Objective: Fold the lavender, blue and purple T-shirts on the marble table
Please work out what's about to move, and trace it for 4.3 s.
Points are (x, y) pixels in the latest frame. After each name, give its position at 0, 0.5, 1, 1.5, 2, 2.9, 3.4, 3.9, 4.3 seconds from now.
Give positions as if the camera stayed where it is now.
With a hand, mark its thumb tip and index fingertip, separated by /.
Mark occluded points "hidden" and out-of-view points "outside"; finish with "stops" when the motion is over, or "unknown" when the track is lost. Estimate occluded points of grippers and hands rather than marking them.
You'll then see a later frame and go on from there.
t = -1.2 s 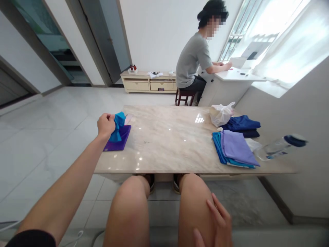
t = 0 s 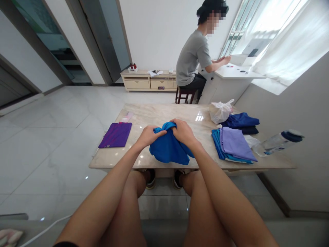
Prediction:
bright blue T-shirt: (169, 145) (166, 143) (169, 136) (165, 141) (168, 120) (171, 114) (170, 135) (169, 141) (169, 151)
left hand: (166, 129)/(158, 135) (160, 122)/(159, 121) (162, 128)/(159, 127) (167, 123)/(164, 132) (149, 115)/(147, 118) (143, 119)/(141, 120) (153, 146)/(153, 142) (154, 156)/(152, 152) (152, 145)/(152, 141)
right hand: (173, 127)/(169, 123) (167, 133)/(170, 132) (177, 124)/(174, 124) (174, 124)/(174, 124) (189, 118)/(182, 115) (201, 118)/(194, 113) (189, 144)/(187, 141) (180, 151)/(181, 151) (188, 143)/(187, 143)

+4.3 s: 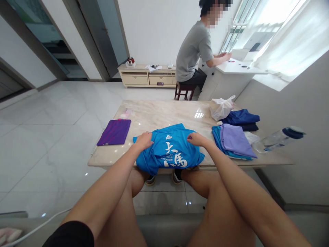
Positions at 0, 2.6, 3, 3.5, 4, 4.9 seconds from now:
bright blue T-shirt: (169, 148) (167, 137) (177, 144) (177, 147) (169, 138) (169, 146)
left hand: (152, 142)/(152, 138) (142, 107)/(142, 115) (165, 148)/(159, 144) (165, 134)/(165, 136) (144, 122)/(144, 122) (145, 122)/(142, 129)
right hand: (188, 140)/(187, 140) (193, 117)/(192, 120) (196, 115)/(194, 120) (201, 110)/(199, 119) (215, 103)/(208, 109) (195, 112)/(198, 122)

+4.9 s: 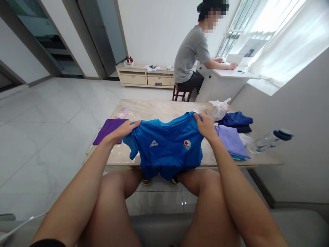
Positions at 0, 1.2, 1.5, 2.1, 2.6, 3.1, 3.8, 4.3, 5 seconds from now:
bright blue T-shirt: (167, 146) (177, 155) (177, 153) (169, 146) (166, 146) (165, 148) (166, 149) (167, 148) (173, 154)
left hand: (143, 122)/(140, 130) (168, 157)/(166, 141) (170, 149)/(171, 146) (155, 121)/(151, 127) (151, 118)/(143, 126) (150, 117)/(144, 126) (154, 122)/(150, 126) (155, 122)/(153, 126) (128, 130)/(126, 131)
right hand: (193, 114)/(196, 123) (189, 123)/(190, 128) (192, 119)/(199, 127) (192, 118)/(199, 126) (186, 123)/(188, 127) (182, 125)/(181, 125) (183, 119)/(186, 124) (184, 117)/(186, 121) (210, 116)/(210, 106)

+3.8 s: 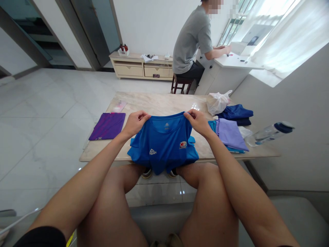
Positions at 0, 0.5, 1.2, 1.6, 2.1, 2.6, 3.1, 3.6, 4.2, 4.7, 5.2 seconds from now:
bright blue T-shirt: (164, 143) (166, 142) (173, 149) (169, 145) (174, 146) (169, 156) (166, 142) (167, 141) (164, 137) stops
left hand: (151, 115)/(148, 120) (153, 116)/(150, 119) (123, 125)/(121, 125) (95, 112)/(99, 113) (115, 137)/(102, 136) (77, 134)/(83, 133) (111, 131)/(110, 135) (139, 111)/(135, 114) (148, 136)/(145, 128) (148, 128)/(145, 121) (147, 117)/(145, 112)
right hand: (183, 112)/(185, 117) (184, 110)/(186, 114) (215, 107)/(214, 96) (235, 103)/(229, 106) (266, 87)/(240, 92) (249, 111)/(242, 116) (212, 120)/(212, 122) (185, 106)/(189, 109) (179, 139)/(180, 131) (179, 132)/(181, 125) (176, 121)/(178, 115)

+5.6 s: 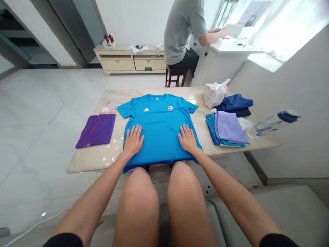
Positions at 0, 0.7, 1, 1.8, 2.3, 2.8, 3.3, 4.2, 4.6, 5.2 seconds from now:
bright blue T-shirt: (159, 131) (160, 135) (161, 134) (160, 138) stops
left hand: (142, 134)/(140, 125) (143, 135)/(143, 128) (143, 131)/(142, 123) (137, 144)/(135, 138) (135, 143)/(136, 137) (135, 142)/(136, 137) (135, 143)/(136, 137) (138, 144)/(139, 136) (123, 127)/(116, 123) (124, 120)/(122, 121)
right hand: (178, 133)/(180, 125) (181, 133)/(182, 126) (180, 128)/(182, 120) (198, 132)/(195, 130) (195, 117)/(199, 119) unknown

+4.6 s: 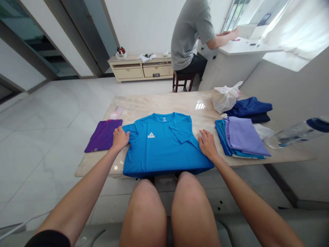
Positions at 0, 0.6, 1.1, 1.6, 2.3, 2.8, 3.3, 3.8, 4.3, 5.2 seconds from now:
left hand: (129, 132)/(123, 127) (130, 125)/(127, 125) (153, 126)/(153, 123) (157, 130)/(158, 131) (140, 121)/(139, 121) (149, 117)/(148, 117) (158, 132)/(153, 130) (157, 128)/(155, 129) (158, 127)/(159, 128) (153, 122)/(153, 123)

